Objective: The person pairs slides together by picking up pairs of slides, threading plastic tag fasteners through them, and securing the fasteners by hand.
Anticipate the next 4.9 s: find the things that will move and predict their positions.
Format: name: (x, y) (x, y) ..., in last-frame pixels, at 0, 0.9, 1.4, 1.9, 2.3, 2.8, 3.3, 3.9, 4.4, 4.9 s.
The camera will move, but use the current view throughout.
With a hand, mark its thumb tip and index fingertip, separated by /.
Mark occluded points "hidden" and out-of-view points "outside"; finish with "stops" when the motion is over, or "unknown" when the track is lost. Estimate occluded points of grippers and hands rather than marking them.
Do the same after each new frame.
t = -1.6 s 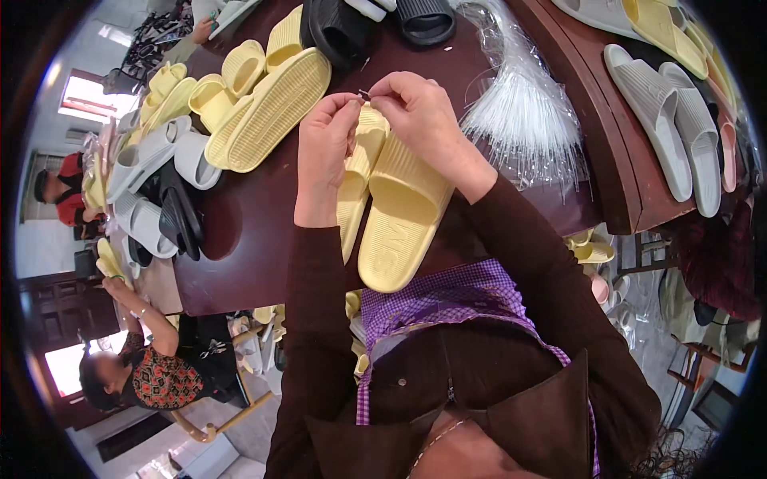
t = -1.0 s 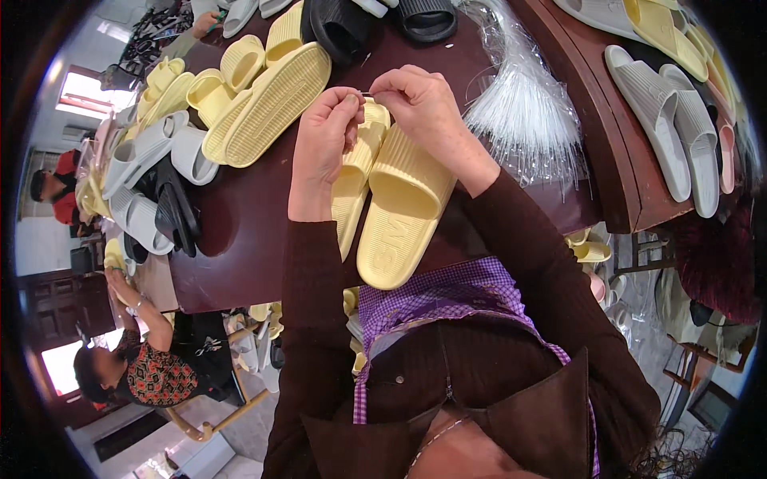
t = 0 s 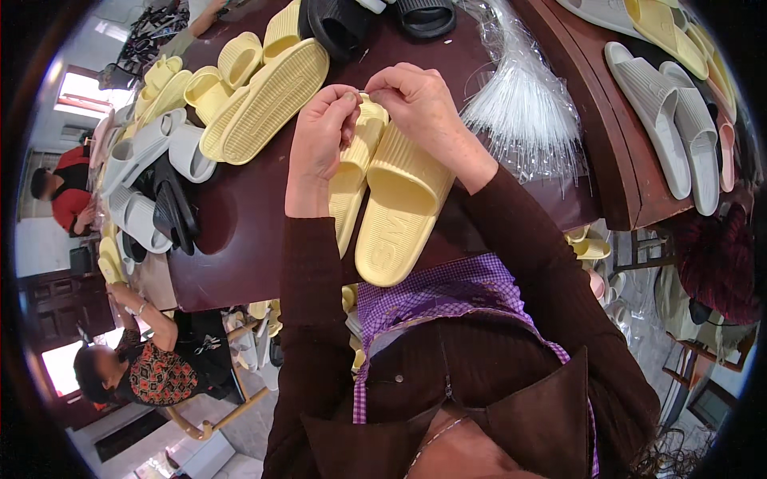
yellow slide: (351, 176) (351, 176) (343, 177) (360, 179) (533, 62) (653, 37) (663, 70) stops
yellow slide: (401, 198) (401, 198) (417, 161) (426, 143) outside (661, 8) (691, 49) stops
clear plastic tag fastener: (362, 92) (382, 103) hidden hidden hidden hidden hidden hidden hidden hidden
yellow slide: (274, 102) (274, 102) (274, 102) (274, 102) (274, 102) (277, 102) (324, 96) (297, 133) (242, 188) (293, 181)
yellow slide: (222, 123) (222, 123) (222, 123) (222, 123) (222, 123) (224, 131) (363, 143) (378, 167) (364, 216) (459, 191)
left hand: (351, 95)/(358, 98) (281, 129)/(290, 125) (297, 152)/(310, 153) (300, 153)/(312, 157) (263, 152)/(268, 149) (247, 153)/(243, 148) (414, 210)/(402, 190) (286, 181)/(306, 175) (213, 201)/(222, 190) (226, 130)/(240, 121)
right hand: (378, 90)/(375, 86) (394, 170)/(391, 156) (360, 187)/(387, 163) (387, 152)/(405, 146) (594, 40)/(590, 23) (665, 56)/(664, 40) (402, 157)/(394, 97) (449, 177)/(433, 135) (453, 215)/(432, 179) (444, 92)/(430, 75)

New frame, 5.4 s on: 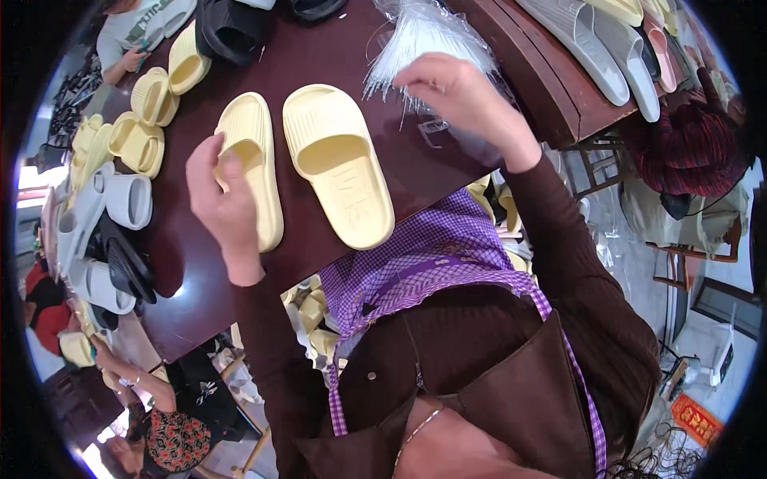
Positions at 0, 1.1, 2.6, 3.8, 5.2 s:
clear plastic tag fastener: hidden (378, 142) (283, 223) (342, 257) (285, 74)
left hand: (224, 152)/(216, 139) (368, 180)/(371, 149) (258, 268)/(264, 261) (337, 275)/(332, 286) (293, 182)/(286, 187)
right hand: (414, 87)/(399, 79) (369, 224)/(367, 225) (352, 181)/(328, 173) (359, 182)/(373, 178) (298, 76)/(300, 71)

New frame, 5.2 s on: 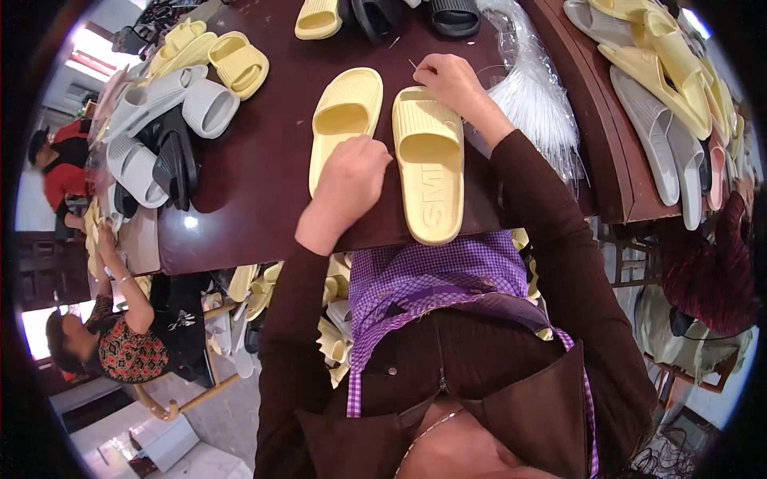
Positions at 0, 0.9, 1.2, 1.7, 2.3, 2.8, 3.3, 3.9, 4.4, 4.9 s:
yellow slide: (344, 126) (340, 129) (341, 128) (361, 140) (361, 140) (361, 140) (361, 140) (361, 140) (361, 140) (355, 144)
yellow slide: (429, 162) (429, 162) (429, 162) (429, 162) (429, 162) (429, 162) (429, 162) (429, 162) (429, 162) (427, 136)
clear plastic tag fastener: (415, 67) (358, 73) (367, 70) (376, 41) (401, 64) (381, 64) (377, 73) (380, 76) (405, 57) hidden
left hand: (385, 159)/(378, 160) (364, 137)/(362, 134) (363, 135)/(361, 132) (342, 130)/(343, 116) (385, 75)/(386, 72) (368, 68)/(374, 70) (365, 70)/(373, 72) (371, 76)/(374, 81) (326, 64)/(333, 63) (322, 95)/(325, 113)
right hand: (420, 74)/(421, 71) (362, 73)/(357, 75) (371, 72)/(367, 70) (382, 41)/(381, 38) (405, 60)/(401, 56) (395, 73)/(390, 68) (392, 79)/(389, 74) (391, 80)/(389, 78) (416, 58)/(415, 54) (384, 157)/(398, 140)

